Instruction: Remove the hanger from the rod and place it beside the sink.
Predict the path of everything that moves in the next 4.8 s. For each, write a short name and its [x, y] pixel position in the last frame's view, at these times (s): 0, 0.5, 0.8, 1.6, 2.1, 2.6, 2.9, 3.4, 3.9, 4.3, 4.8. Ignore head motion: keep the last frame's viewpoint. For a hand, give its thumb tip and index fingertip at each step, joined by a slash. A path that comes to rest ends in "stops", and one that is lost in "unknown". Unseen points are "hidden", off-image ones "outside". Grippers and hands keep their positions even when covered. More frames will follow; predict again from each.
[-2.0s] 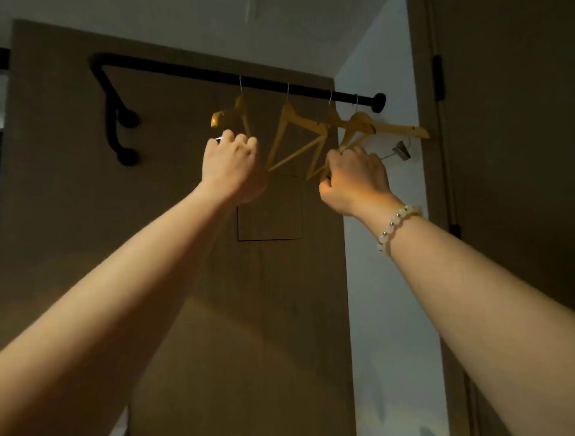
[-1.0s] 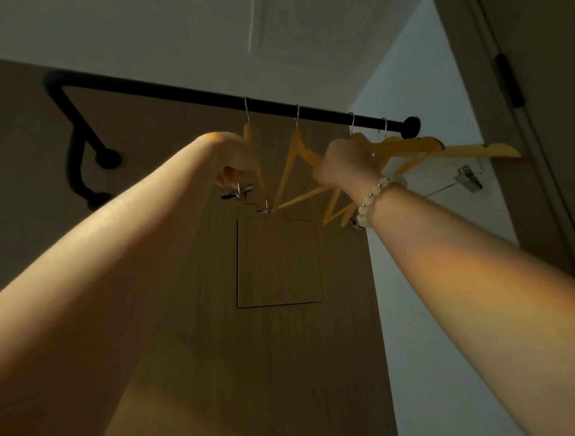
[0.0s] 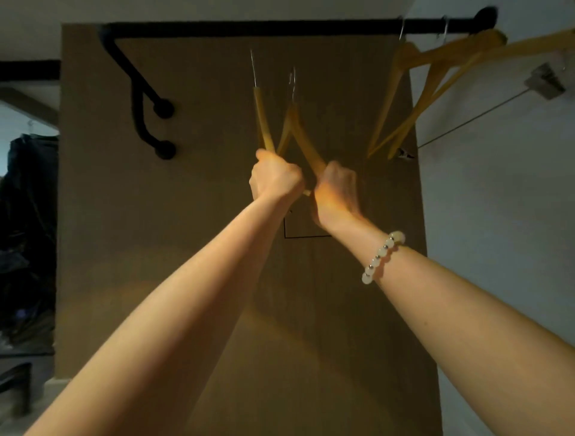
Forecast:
wooden hanger with metal clips: [265, 130] [185, 283] [94, 369] outside outside outside outside outside outside outside outside
wooden hanger with crossbar: [302, 144] [223, 279] [154, 348] outside outside outside outside outside outside outside outside
left hand: [283, 165]/[270, 157] [193, 321]/[193, 309] [93, 426]/[97, 411] outside outside outside outside outside outside outside outside
right hand: [331, 171]/[328, 172] [251, 308]/[253, 306] [186, 374]/[188, 372] outside outside outside outside outside outside outside outside

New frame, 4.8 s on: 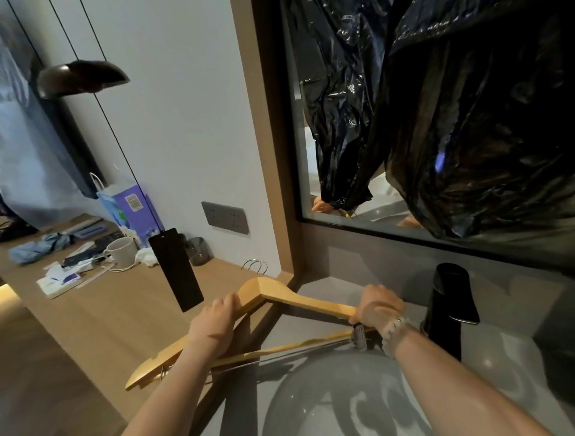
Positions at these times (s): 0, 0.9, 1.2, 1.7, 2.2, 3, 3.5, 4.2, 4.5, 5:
wooden hanger with metal clips: [256, 299] [170, 331] [197, 326] [191, 330] [165, 391] hidden hidden hidden hidden hidden
wooden hanger with crossbar: [264, 294] [179, 328] [205, 326] [208, 323] [199, 335] stops
left hand: [239, 313]/[239, 289] [153, 377]/[149, 383] [182, 367]/[182, 372] [193, 337]/[186, 339] [474, 317]/[455, 301] unknown
right hand: [349, 318]/[366, 306] [257, 330]/[264, 310] [295, 329]/[302, 309] [296, 335]/[302, 307] [554, 335]/[572, 299] unknown

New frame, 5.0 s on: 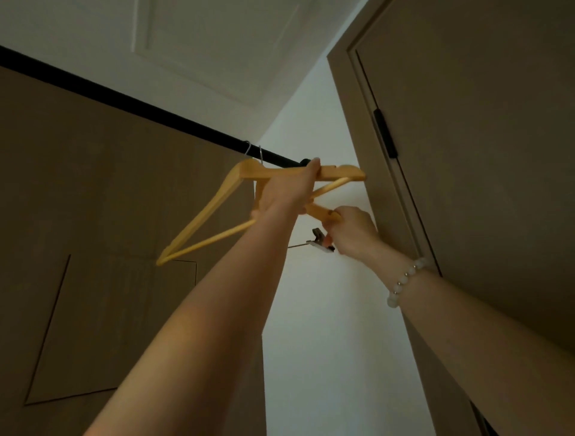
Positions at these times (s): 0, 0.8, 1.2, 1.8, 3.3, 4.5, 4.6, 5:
wooden hanger with crossbar: [252, 189] [199, 301] outside hidden hidden hidden hidden hidden
wooden hanger with metal clips: [283, 202] [239, 268] outside hidden hidden hidden hidden hidden
left hand: [316, 156]/[310, 186] [290, 306]/[270, 305] outside unknown
right hand: [327, 221]/[324, 232] [345, 342]/[344, 358] outside unknown

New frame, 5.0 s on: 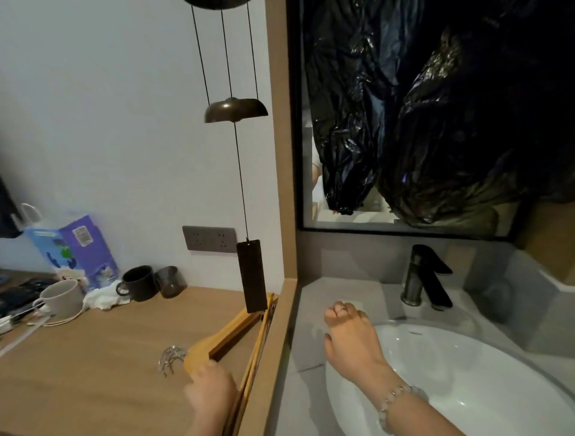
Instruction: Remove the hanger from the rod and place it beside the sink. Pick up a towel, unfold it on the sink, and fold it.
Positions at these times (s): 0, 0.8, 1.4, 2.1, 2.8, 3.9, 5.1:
left hand: [225, 371]/[219, 378] outside unknown
right hand: [324, 329]/[323, 310] outside unknown

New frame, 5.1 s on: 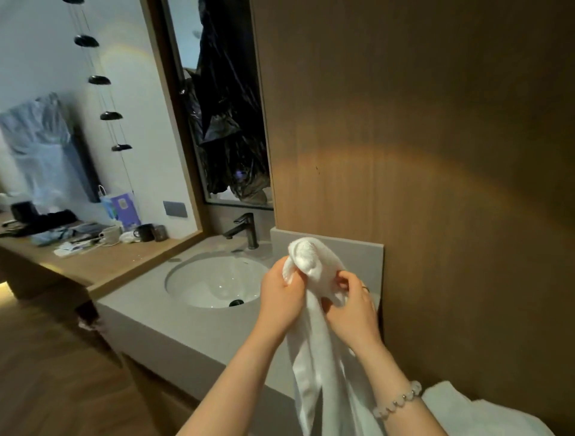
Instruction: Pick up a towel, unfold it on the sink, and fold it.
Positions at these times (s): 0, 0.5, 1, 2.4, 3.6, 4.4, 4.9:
white towel: [325, 346] [296, 314] [293, 311] [312, 320] [309, 316] [308, 322] [295, 312]
left hand: [298, 263]/[308, 273] [266, 252]/[270, 258] [275, 275]/[265, 268] [324, 299]/[314, 306] [300, 292]/[295, 279] [297, 288]/[292, 276] [259, 340]/[258, 323]
right hand: [322, 297]/[335, 271] [333, 262]/[330, 270] [317, 263]/[329, 265] [358, 284]/[360, 287] [314, 325]/[331, 336] [334, 311]/[360, 290] [277, 319]/[281, 317]

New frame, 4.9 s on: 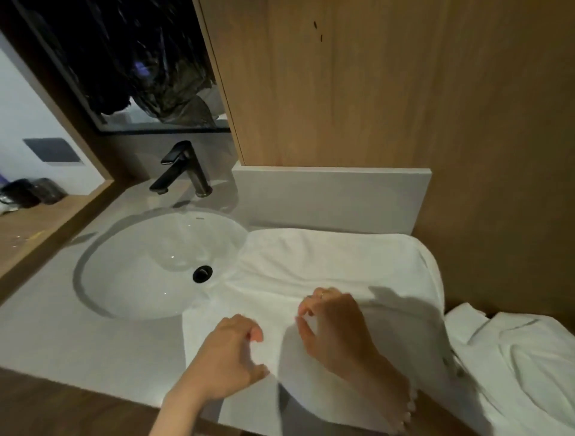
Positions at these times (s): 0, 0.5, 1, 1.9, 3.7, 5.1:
white towel: [319, 310] [300, 326] [290, 352] [302, 337] [324, 337] [309, 331]
left hand: [271, 366]/[262, 341] [191, 387]/[189, 391] [151, 410]/[159, 399] [401, 259]/[394, 253] [409, 236]/[398, 227] [243, 268]/[244, 268]
right hand: [293, 329]/[299, 325] [302, 387]/[288, 370] [283, 425]/[276, 413] outside/[439, 424] [437, 343]/[429, 335] [250, 264]/[266, 241]

